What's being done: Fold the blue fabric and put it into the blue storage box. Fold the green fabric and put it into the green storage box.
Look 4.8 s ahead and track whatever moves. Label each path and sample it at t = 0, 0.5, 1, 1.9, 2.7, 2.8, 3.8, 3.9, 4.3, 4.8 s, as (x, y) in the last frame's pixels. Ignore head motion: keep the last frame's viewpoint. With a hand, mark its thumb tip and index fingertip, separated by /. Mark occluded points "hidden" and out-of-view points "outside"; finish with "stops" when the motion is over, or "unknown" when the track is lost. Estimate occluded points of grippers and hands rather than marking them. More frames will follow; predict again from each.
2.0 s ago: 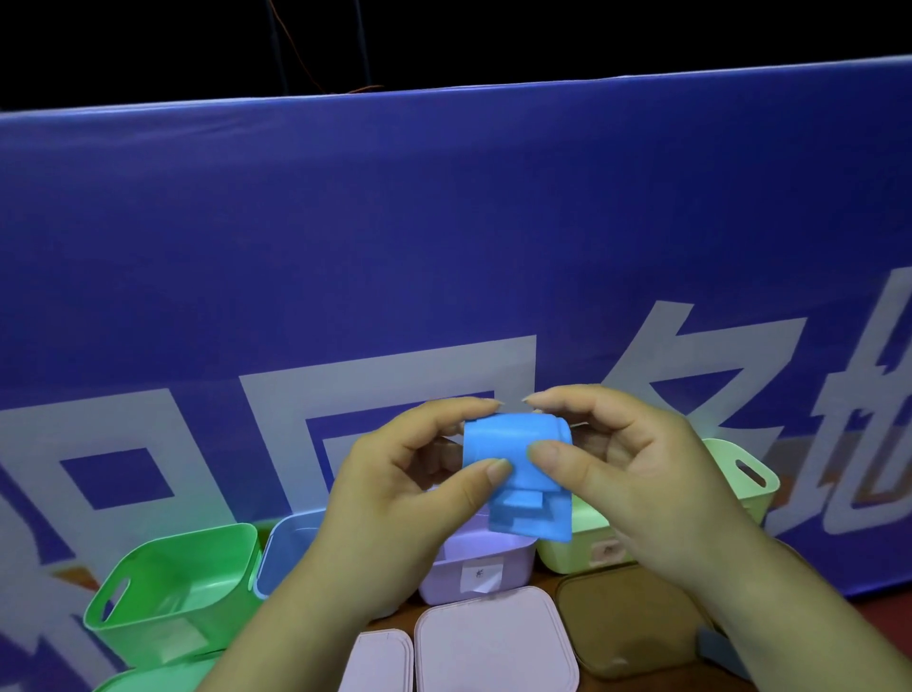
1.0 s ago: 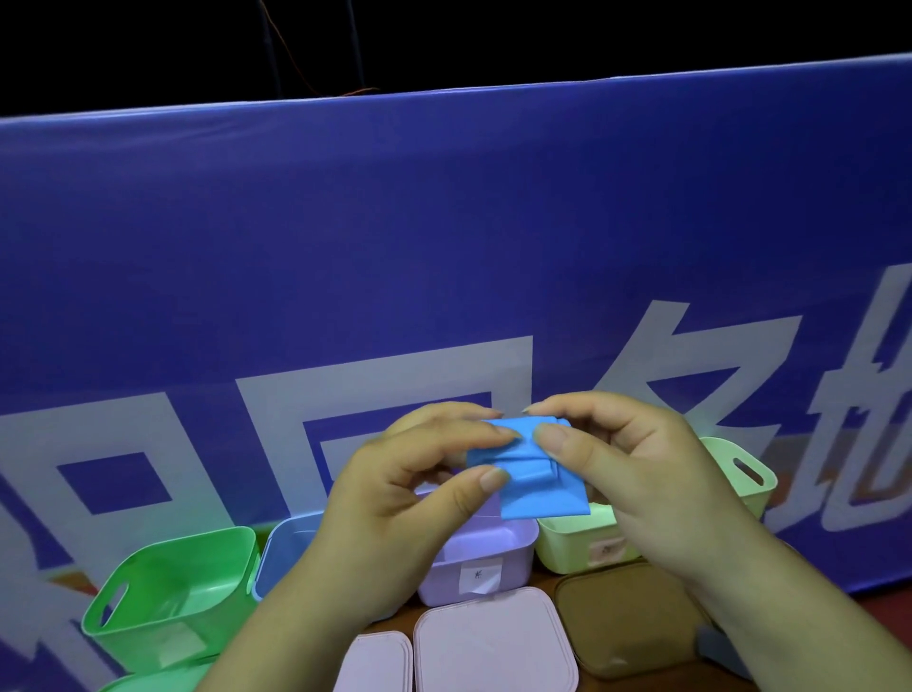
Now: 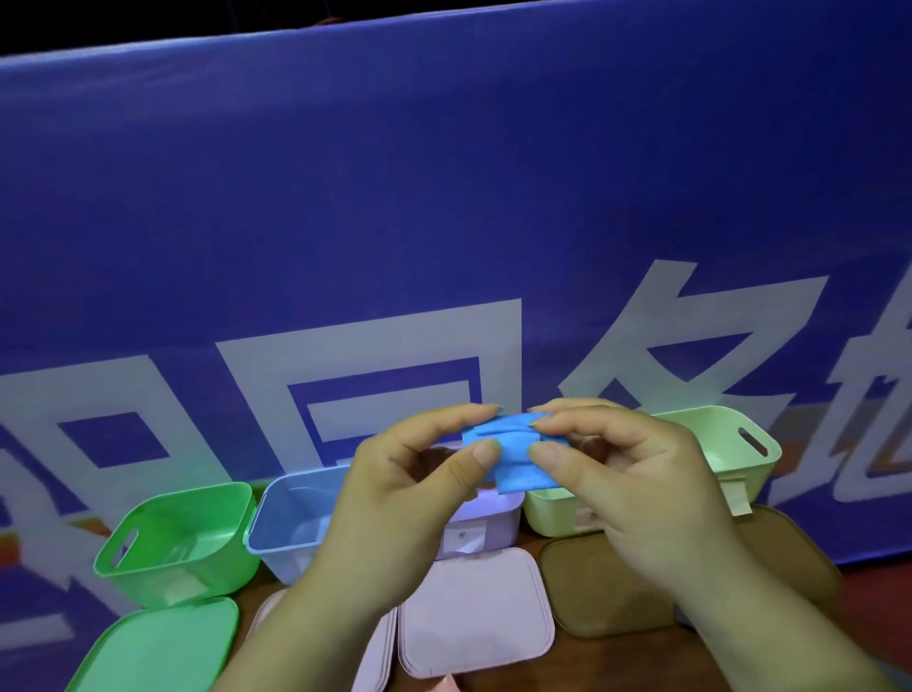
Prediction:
blue fabric band: (514, 451) (469, 483) (309, 543) (367, 539) (333, 526) stops
left hand: (492, 457)/(501, 418) (475, 494)/(467, 453) (301, 553)/(306, 525) (352, 536)/(360, 528) outside/(269, 684) outside outside outside outside outside
right hand: (529, 458)/(536, 434) (496, 468)/(491, 454) (382, 527)/(381, 511) (373, 532)/(389, 512) outside/(371, 677) outside outside outside outside/(291, 691) outside

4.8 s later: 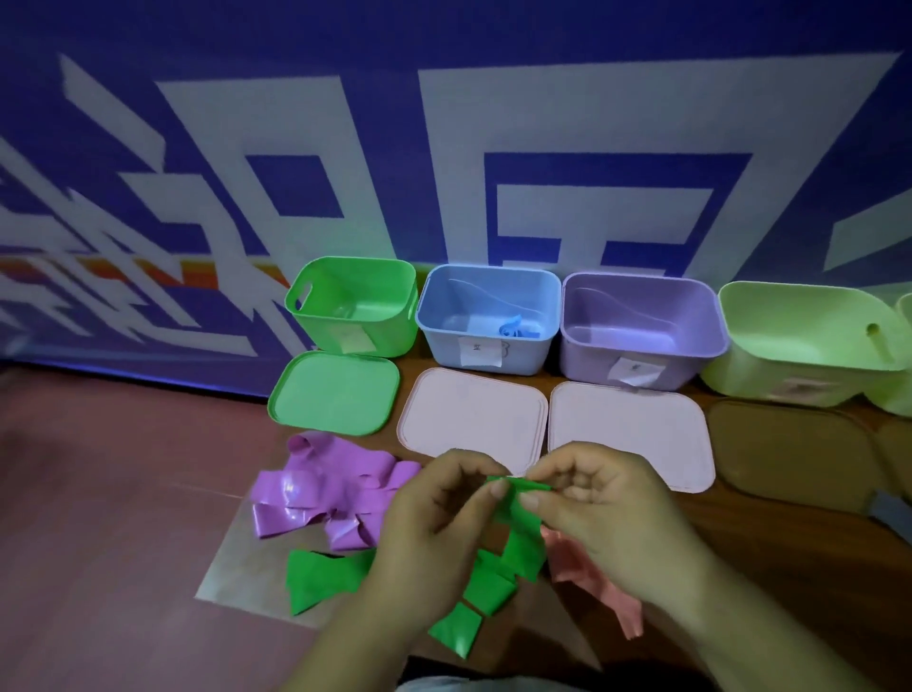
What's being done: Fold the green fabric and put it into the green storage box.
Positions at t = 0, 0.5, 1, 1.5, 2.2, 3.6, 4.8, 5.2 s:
green fabric strip: (523, 525) (339, 508) (317, 520) (351, 483) (375, 451) (436, 420) (374, 470) (393, 464)
green fabric strip: hidden (461, 566) (458, 575) (425, 522) (417, 458) (458, 390) (470, 454) (468, 397)
left hand: (503, 488)/(508, 480) (326, 481)/(333, 486) (318, 489)/(319, 497) (360, 448)/(363, 443) (384, 407)/(388, 398) (434, 390)/(428, 375) (462, 389)/(464, 398) (442, 364)/(448, 384)
right hand: (524, 502)/(526, 489) (477, 557)/(472, 548) (489, 606)/(503, 577) (465, 497)/(473, 476) (443, 420)/(443, 406) (466, 409)/(484, 379) (490, 395)/(490, 366) (490, 388)/(499, 366)

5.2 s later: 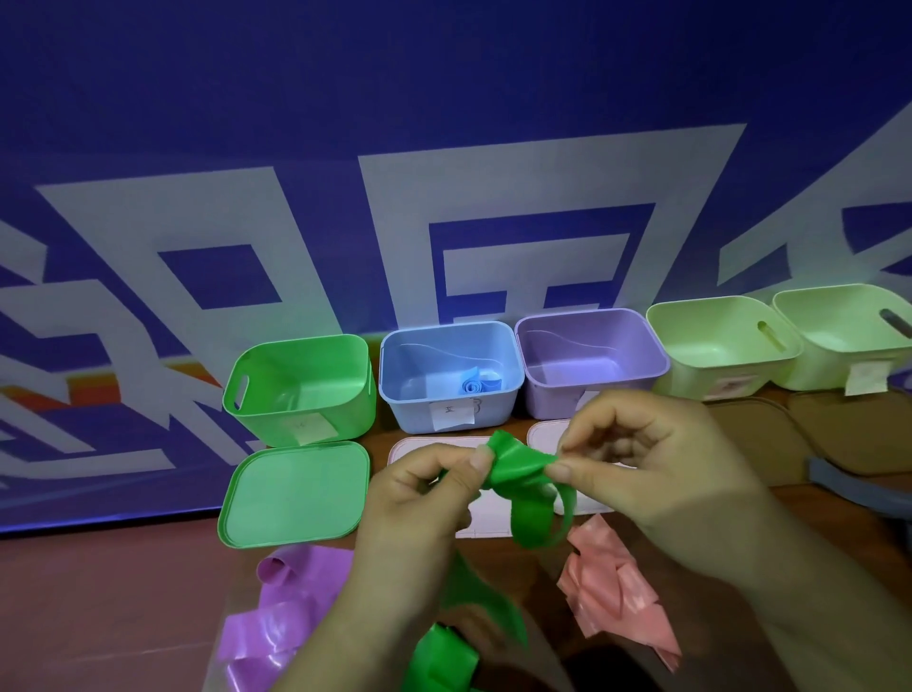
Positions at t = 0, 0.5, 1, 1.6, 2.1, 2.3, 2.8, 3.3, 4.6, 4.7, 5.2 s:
green fabric strip: (473, 588) (444, 493) (434, 553) (455, 572) (456, 544) (450, 565) (452, 523) (497, 510) (481, 536) (480, 528) (485, 516)
green fabric strip: (529, 488) (526, 514) (533, 482) (503, 506) (513, 473) (514, 508) (531, 465) (538, 528) (485, 536) (484, 528) (489, 516)
left hand: (493, 459)/(496, 476) (493, 470)/(481, 471) (458, 439)/(461, 413) (503, 434)/(508, 439) (490, 426)/(492, 441) (493, 430)/(491, 445) (426, 431)/(477, 400) (509, 489)/(495, 463) (470, 473)/(453, 441) (468, 472)/(450, 429) (462, 472)/(460, 435)
right hand: (546, 473)/(560, 451) (543, 459)/(537, 425) (550, 432)/(550, 408) (543, 435)/(539, 400) (526, 439)/(514, 407) (533, 440)/(517, 418) (531, 431)/(535, 413) (533, 439)/(532, 426) (516, 450)/(501, 446) (513, 451)/(501, 448) (511, 455)/(496, 450)

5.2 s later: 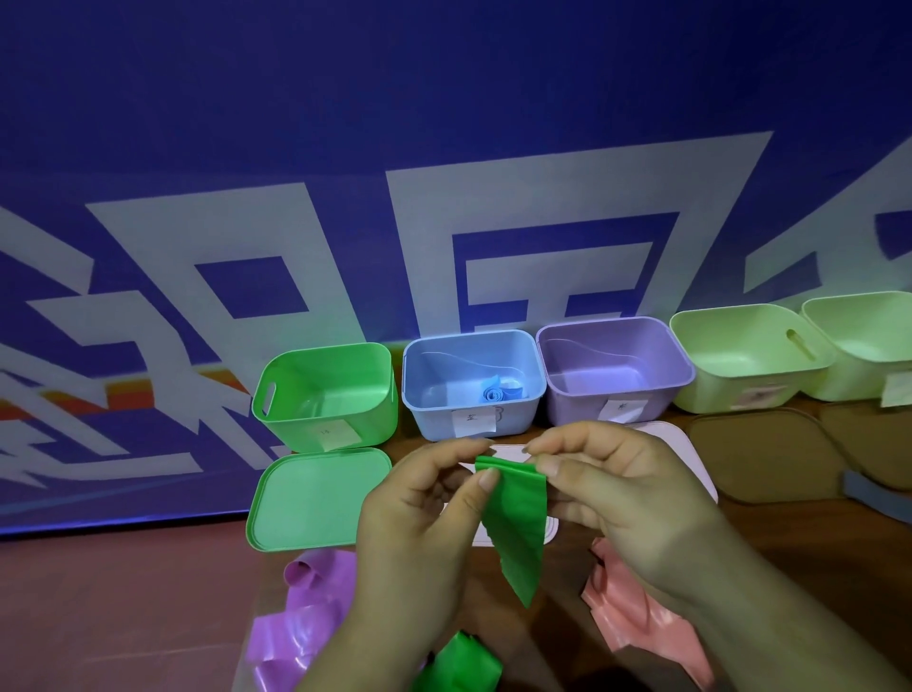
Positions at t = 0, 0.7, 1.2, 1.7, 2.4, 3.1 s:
green fabric strip: (516, 524) (463, 567) (356, 615) (364, 632) (362, 609) (349, 601)
green fabric strip: (520, 524) (470, 573) (375, 630) (371, 632) (366, 609) (353, 602)
green fabric strip: (463, 665) (463, 665) (463, 665) (453, 685) (425, 619) (356, 609)
left hand: (493, 480)/(491, 443) (438, 535)/(438, 536) (328, 596)/(335, 588) (337, 635)/(342, 633) (358, 583)/(364, 576) (354, 556)/(339, 521)
right hand: (540, 464)/(526, 459) (470, 543)/(474, 525) (503, 663)/(499, 643) outside/(465, 681) (449, 570)/(441, 545) (368, 541)/(382, 514)

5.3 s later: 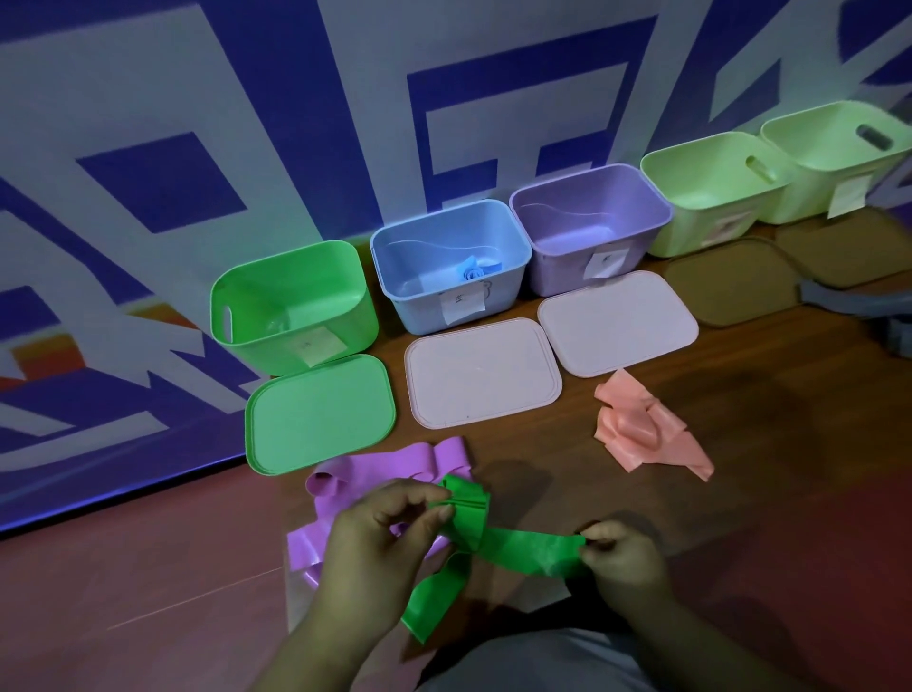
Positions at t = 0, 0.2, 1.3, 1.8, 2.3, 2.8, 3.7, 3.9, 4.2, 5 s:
green fabric strip: (465, 511) (473, 519) (679, 412) (665, 370) (637, 359) (631, 352) (740, 14) outside outside (846, 23)
green fabric strip: (467, 511) (476, 519) (683, 411) (669, 369) (640, 358) (634, 351) (740, 14) outside outside (846, 23)
green fabric strip: (467, 519) (473, 523) (679, 412) (669, 369) (637, 359) (631, 352) (740, 14) outside outside (840, 24)
green fabric strip: (499, 549) (505, 537) (669, 402) (671, 369) (632, 361) (625, 356) outside outside outside outside
left hand: (445, 517)/(460, 510) (459, 516)/(470, 515) (677, 368)/(656, 330) (652, 322)/(628, 291) (628, 316)/(612, 267) (614, 306)/(592, 283) (793, 83)/outside (746, 63)/outside (761, 81)/outside outside
right hand: (585, 564)/(584, 549) (576, 530)/(568, 516) (662, 336)/(651, 302) (646, 311)/(636, 279) (623, 301)/(620, 274) (649, 325)/(630, 254) outside outside outside outside

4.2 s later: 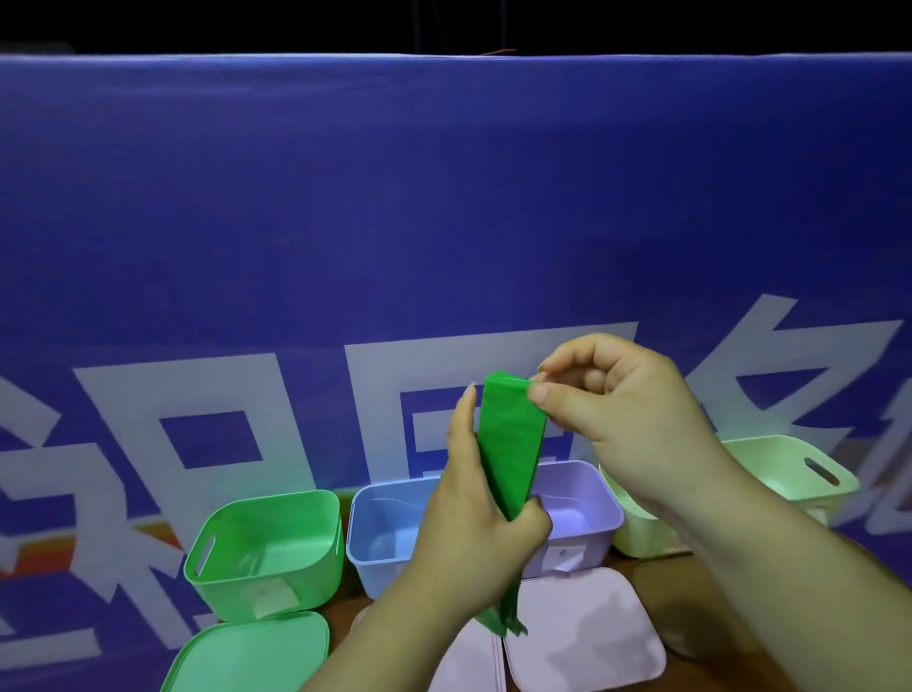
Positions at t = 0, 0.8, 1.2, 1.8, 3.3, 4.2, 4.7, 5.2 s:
green fabric strip: (510, 471) (531, 507) (564, 540) (582, 563) (532, 547) (544, 560) (544, 554) (554, 547)
green fabric strip: (510, 471) (531, 507) (564, 540) (582, 563) (532, 547) (544, 560) (544, 554) (554, 547)
green fabric strip: (510, 471) (528, 507) (559, 539) (576, 563) (529, 547) (538, 559) (544, 554) (554, 547)
green fabric strip: (510, 471) (525, 507) (555, 539) (571, 563) (527, 547) (533, 562) (544, 554) (554, 547)
left hand: (539, 501)/(486, 382) (516, 420)/(507, 350) (539, 452)/(552, 419) (562, 471)/(574, 435) (523, 475)/(530, 451) (535, 501)/(541, 450) (519, 487)/(517, 420) (517, 482)/(527, 423)
right hand: (533, 389)/(540, 372) (557, 399)/(555, 376) (581, 412)/(584, 395) (600, 460)/(595, 439) (552, 483)/(549, 455) (569, 468)/(564, 460) (561, 459)/(558, 449) (570, 449)/(566, 427)

